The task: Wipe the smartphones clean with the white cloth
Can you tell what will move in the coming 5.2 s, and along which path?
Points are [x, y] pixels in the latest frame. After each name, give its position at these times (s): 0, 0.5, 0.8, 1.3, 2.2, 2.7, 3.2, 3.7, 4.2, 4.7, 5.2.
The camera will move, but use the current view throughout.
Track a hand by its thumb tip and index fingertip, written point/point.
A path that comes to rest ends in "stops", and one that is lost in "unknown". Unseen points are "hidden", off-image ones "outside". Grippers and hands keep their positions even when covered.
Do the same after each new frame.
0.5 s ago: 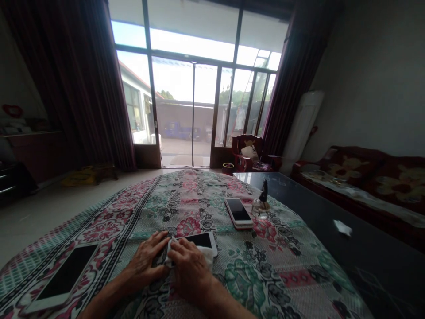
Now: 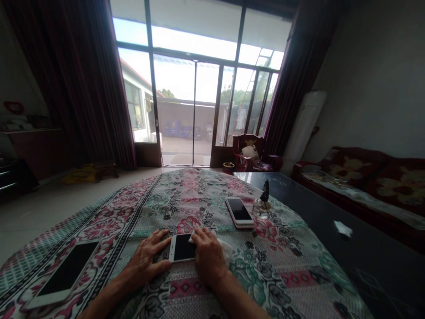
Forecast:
white cloth: [218, 244] [227, 241] [202, 250] [211, 238] [218, 246] [206, 247] [244, 248] [242, 245] [245, 261] [240, 248] [235, 254]
left hand: [169, 260]/[173, 238] [170, 259]/[173, 238] [169, 259]/[173, 238] [169, 260]/[174, 240] [168, 259]/[175, 239] [169, 260]/[174, 240] [171, 257]/[175, 238] [182, 255]/[183, 233] stops
right hand: [197, 245]/[190, 235] [206, 238]/[199, 231] [178, 261]/[171, 253] [194, 247]/[186, 237] [207, 259]/[194, 252] [185, 255]/[175, 248] [221, 240]/[212, 236] [222, 241]/[213, 234] [225, 266]/[212, 261] [219, 246]/[208, 243] [214, 259]/[202, 257]

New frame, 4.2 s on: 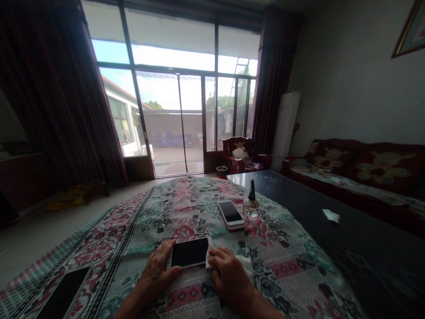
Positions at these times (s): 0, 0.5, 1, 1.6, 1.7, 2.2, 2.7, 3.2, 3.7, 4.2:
white cloth: [238, 261] [233, 248] [227, 256] [231, 254] [219, 257] [247, 256] [206, 260] [229, 248] [207, 254] [223, 249]
left hand: [177, 264]/[176, 240] [178, 264]/[176, 240] [178, 265]/[176, 241] [166, 273]/[170, 245] [166, 273]/[170, 246] [167, 275]/[169, 245] [165, 274]/[170, 247] [165, 273]/[170, 246] [166, 273]/[171, 247] [169, 272]/[171, 247]
right hand: [219, 268]/[207, 266] [213, 250]/[202, 249] [208, 263]/[196, 264] [212, 265]/[200, 261] [200, 272]/[189, 269] [220, 255]/[209, 253] [178, 276]/[173, 273] [211, 251]/[200, 248] [182, 255]/[175, 250] [201, 241]/[194, 243]

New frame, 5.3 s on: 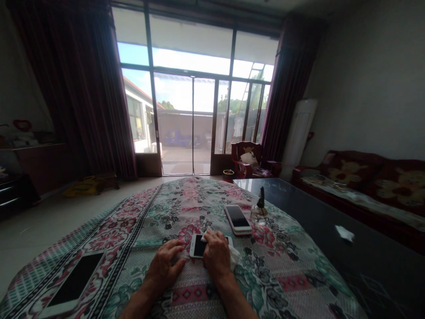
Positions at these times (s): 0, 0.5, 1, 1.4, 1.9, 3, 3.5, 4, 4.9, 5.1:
white smartphone with black screen: [211, 247] [211, 247] [204, 247] [207, 247] [205, 248] [204, 244] [204, 243] [205, 240] stops
white cloth: [230, 253] [238, 256] [226, 248] [220, 251] [247, 260] [234, 244] [228, 249] [215, 240] [214, 244] [214, 239]
left hand: [183, 259]/[186, 250] [185, 258]/[189, 247] [184, 260]/[189, 254] [185, 261]/[190, 259] [185, 261]/[190, 259] [186, 258]/[189, 254] [185, 258]/[191, 254] [186, 256]/[192, 252] [184, 255]/[191, 251] [183, 254]/[189, 250]
right hand: [209, 241]/[202, 237] [216, 238]/[210, 236] [205, 239]/[196, 236] [198, 249]/[190, 241] [229, 262]/[214, 248] [217, 245]/[205, 238] [212, 258]/[197, 256] [199, 255]/[188, 256] [197, 260]/[188, 261] [195, 249]/[187, 251]

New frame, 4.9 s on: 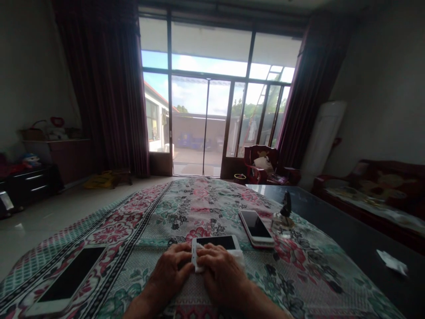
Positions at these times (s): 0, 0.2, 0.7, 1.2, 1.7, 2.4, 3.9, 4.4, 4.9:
white smartphone with black screen: [216, 247] [216, 247] [217, 248] [218, 249] [218, 251] [224, 255] [213, 254] stops
white cloth: [228, 255] [228, 248] [228, 255] [227, 250] [225, 246] [253, 254] [240, 262] [256, 267] [232, 274]
right hand: [207, 272]/[196, 272] [205, 258]/[196, 259] [209, 271]/[198, 272] [203, 258]/[197, 261] [199, 247]/[193, 251] [232, 257]/[220, 256] [215, 257]/[206, 248] [233, 254]/[223, 244] [204, 273]/[194, 266]

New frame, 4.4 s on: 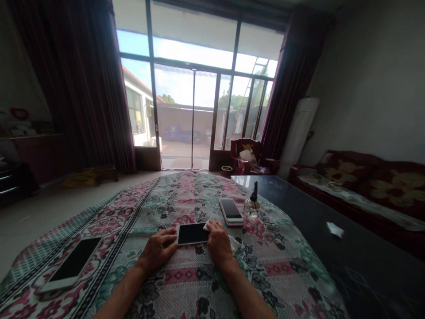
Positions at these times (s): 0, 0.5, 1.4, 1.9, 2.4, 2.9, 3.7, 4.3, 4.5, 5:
white cloth: [228, 239] [209, 245] [208, 242] [219, 241] [225, 241] [209, 242] [206, 242] [215, 238] [209, 236] [218, 232]
right hand: [211, 232]/[204, 226] [188, 247]/[180, 243] [188, 249]/[180, 247] [199, 242]/[191, 238] [204, 239]/[198, 240] [186, 248]/[179, 242] [182, 250]/[177, 238] [192, 242]/[188, 231] [189, 243]/[183, 233] [199, 234]/[194, 224]

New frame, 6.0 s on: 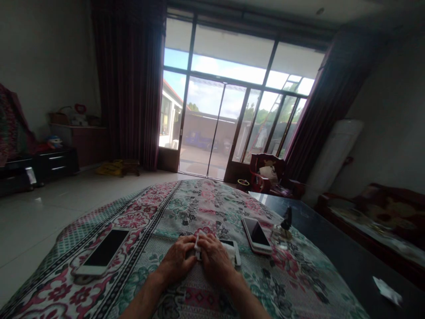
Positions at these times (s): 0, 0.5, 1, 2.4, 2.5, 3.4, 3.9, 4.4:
white smartphone with black screen: [218, 251] [217, 251] [218, 251] [211, 253] [211, 252] [211, 244] stops
white cloth: [225, 251] [247, 263] [233, 253] [239, 246] [238, 246] [236, 258] [241, 248] [235, 255]
left hand: [192, 257]/[202, 248] [194, 257]/[200, 245] [194, 256]/[202, 246] [187, 264]/[200, 241] [187, 264]/[200, 241] [202, 262]/[200, 239] [203, 262]/[201, 234] [202, 262]/[200, 235]
right hand: [203, 250]/[193, 243] [228, 266]/[216, 256] [214, 253]/[205, 242] [231, 247]/[220, 238] [231, 247]/[221, 238] [218, 261]/[209, 254] [225, 243]/[217, 234] [220, 259]/[209, 250]

